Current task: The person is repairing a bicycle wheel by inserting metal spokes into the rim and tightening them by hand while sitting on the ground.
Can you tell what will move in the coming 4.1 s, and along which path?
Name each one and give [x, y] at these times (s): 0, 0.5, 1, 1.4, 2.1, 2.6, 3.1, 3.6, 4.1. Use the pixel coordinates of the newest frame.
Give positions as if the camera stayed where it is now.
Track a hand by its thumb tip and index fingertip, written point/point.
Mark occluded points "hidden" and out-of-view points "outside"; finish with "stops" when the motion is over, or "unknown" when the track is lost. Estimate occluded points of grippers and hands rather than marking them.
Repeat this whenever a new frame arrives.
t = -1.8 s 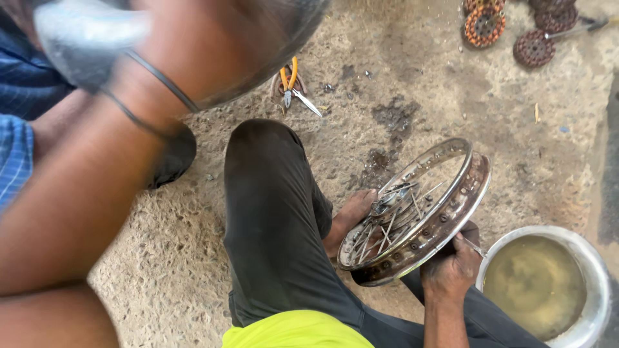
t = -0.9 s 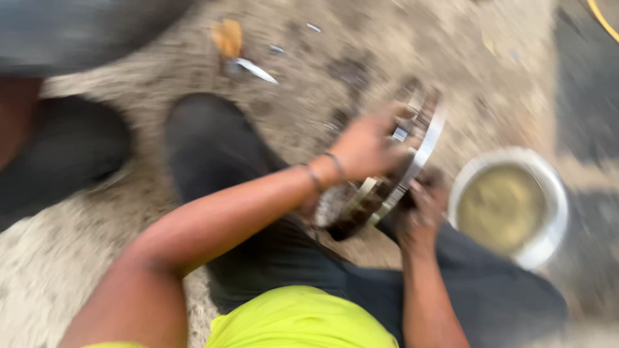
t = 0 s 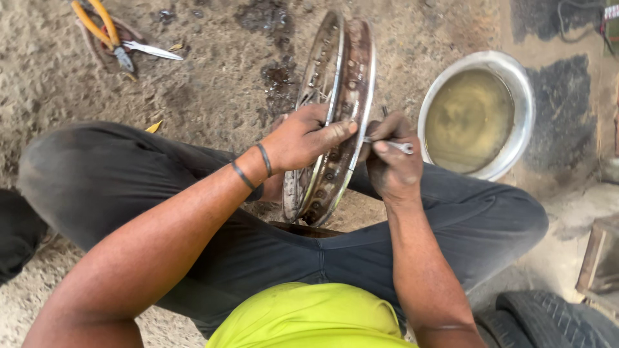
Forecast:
rusty spoked metal wheel rim: [331, 121] [325, 121] [323, 123] [325, 125] [324, 126] [313, 108] [316, 129] [321, 127] [323, 125]
small steel spanner: [391, 145] [399, 150] [392, 160] hidden hidden [399, 143] hidden hidden hidden
left hand: [353, 127]/[344, 139] [353, 125]/[332, 140] [355, 120]/[342, 138] [354, 126]/[339, 67] [306, 148]/[308, 149] [364, 167]/[376, 149] [348, 133]/[334, 116] [353, 129]/[340, 131] [356, 129]/[342, 135]
right hand: [374, 145]/[378, 137] [372, 141]/[374, 134] [361, 157]/[367, 147] [366, 103]/[356, 93] [358, 108]/[354, 99] [397, 154]/[388, 130] [364, 147]/[357, 129] [357, 143]/[352, 135] [364, 140]/[363, 136]

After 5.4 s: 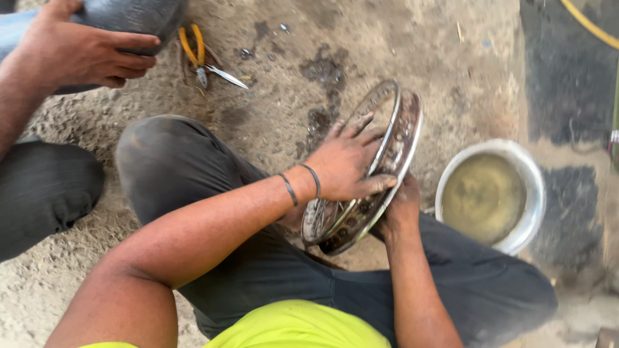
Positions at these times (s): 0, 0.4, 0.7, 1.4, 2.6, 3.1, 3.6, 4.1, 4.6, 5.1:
rusty spoked metal wheel rim: [366, 166] [372, 169] [374, 166] [389, 162] [375, 167] [377, 168] [374, 166] stops
small steel spanner: hidden hidden hidden [424, 219] [421, 187] [394, 181] [397, 177] [400, 182] [407, 174] [405, 172]
left hand: [391, 184]/[384, 137] [383, 209]/[375, 162] [350, 194]/[354, 192] [391, 229]/[392, 218] [370, 187]/[369, 182] [376, 185]/[379, 173] [375, 189]/[381, 176] [371, 184]/[381, 172] [379, 184]/[388, 170] [381, 184]/[388, 172]
right hand: [388, 170]/[380, 161] [374, 175]/[371, 167] [378, 176]/[372, 171] [422, 216]/[409, 209] [407, 186]/[401, 186] [375, 186]/[389, 175] [377, 181]/[388, 174] [380, 179]/[390, 170] stops

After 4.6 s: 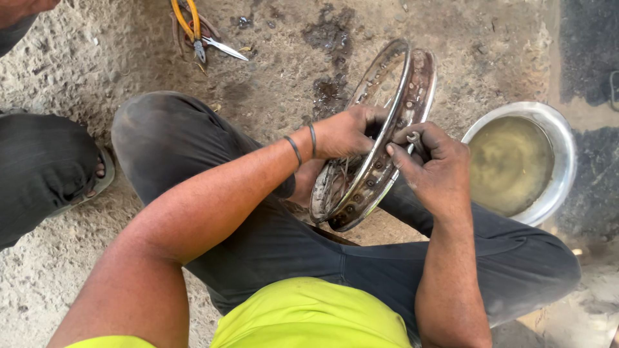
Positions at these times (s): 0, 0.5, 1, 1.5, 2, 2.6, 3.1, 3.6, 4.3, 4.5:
rusty spoked metal wheel rim: [375, 135] [377, 136] [377, 135] [379, 136] [379, 135] [379, 135] [379, 135] [365, 142] [379, 148] [380, 152]
small steel spanner: [417, 143] [415, 140] [415, 140] [411, 142] [410, 141] [406, 149] [402, 154] [491, 125] [482, 170] hidden
left hand: [387, 155]/[397, 140] [390, 155]/[397, 142] [387, 155]/[396, 141] [382, 155]/[394, 139] [385, 155]/[391, 142] [387, 155]/[390, 142] [381, 156]/[387, 148] [356, 130]/[364, 113] [372, 92]/[374, 93] [375, 109]/[369, 123]
right hand: [391, 149]/[400, 141] [392, 149]/[400, 139] [390, 150]/[398, 142] [388, 149]/[394, 138] [385, 148]/[395, 141] [388, 151]/[397, 137] [388, 148]/[394, 140] [469, 121]/[478, 125] [483, 155]/[484, 157] [498, 153]/[493, 151]

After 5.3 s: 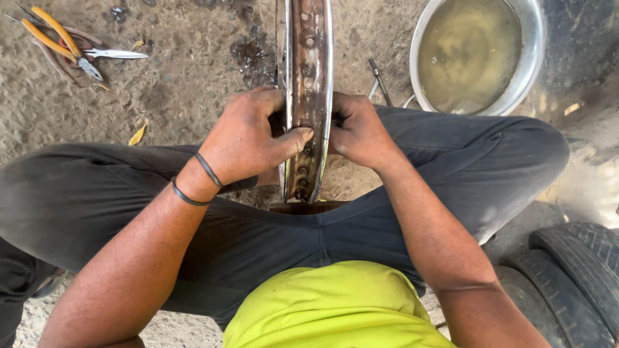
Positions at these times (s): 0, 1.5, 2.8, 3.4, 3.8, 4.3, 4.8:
small steel spanner: hidden [348, 100] [352, 72] [350, 156] [345, 150] [337, 62] hidden
left hand: [306, 136]/[291, 121] [309, 129]/[302, 118] [313, 129]/[304, 118] [313, 119]/[301, 127] [300, 102]/[288, 129] [299, 95]/[290, 122] [298, 96]/[298, 117]
right hand: [324, 125]/[314, 111] [345, 101]/[341, 97] [339, 80]/[341, 77] [337, 151]/[325, 139] [351, 141]/[349, 132] [366, 25]/[343, 46] [351, 90]/[350, 95]

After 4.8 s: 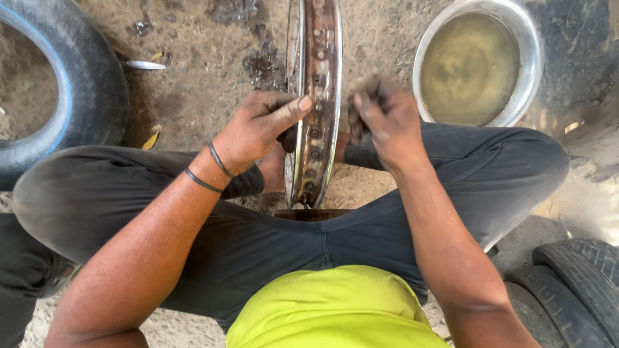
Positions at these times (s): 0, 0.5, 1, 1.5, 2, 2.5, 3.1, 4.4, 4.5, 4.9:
left hand: [306, 105]/[305, 125] [319, 113]/[311, 130] [326, 118]/[318, 123] [326, 114]/[308, 125] [330, 118]/[315, 128] [328, 118]/[326, 123] [323, 114]/[319, 121] [330, 117]/[322, 121] [331, 114]/[321, 118] [327, 119]/[317, 127]
right hand: [356, 101]/[354, 106] [338, 150]/[331, 135] [356, 136]/[351, 138] [394, 2]/[372, 7] [343, 97]/[344, 85] [339, 151]/[325, 131] [390, 92]/[364, 105] [341, 147]/[336, 137] [348, 131]/[348, 126] [338, 77]/[335, 62]

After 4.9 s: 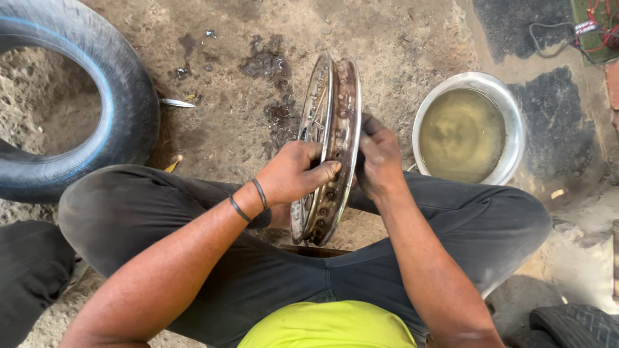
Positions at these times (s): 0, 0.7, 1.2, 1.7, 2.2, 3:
left hand: [338, 166]/[328, 173] [342, 165]/[337, 170] [339, 165]/[335, 169] [341, 168]/[333, 171] [341, 164]/[338, 168] [309, 151]/[320, 109]
right hand: [350, 132]/[348, 119] [341, 195]/[339, 176] [361, 140]/[358, 130] [348, 199]/[349, 183] [352, 193]/[352, 178] [334, 150]/[333, 143]

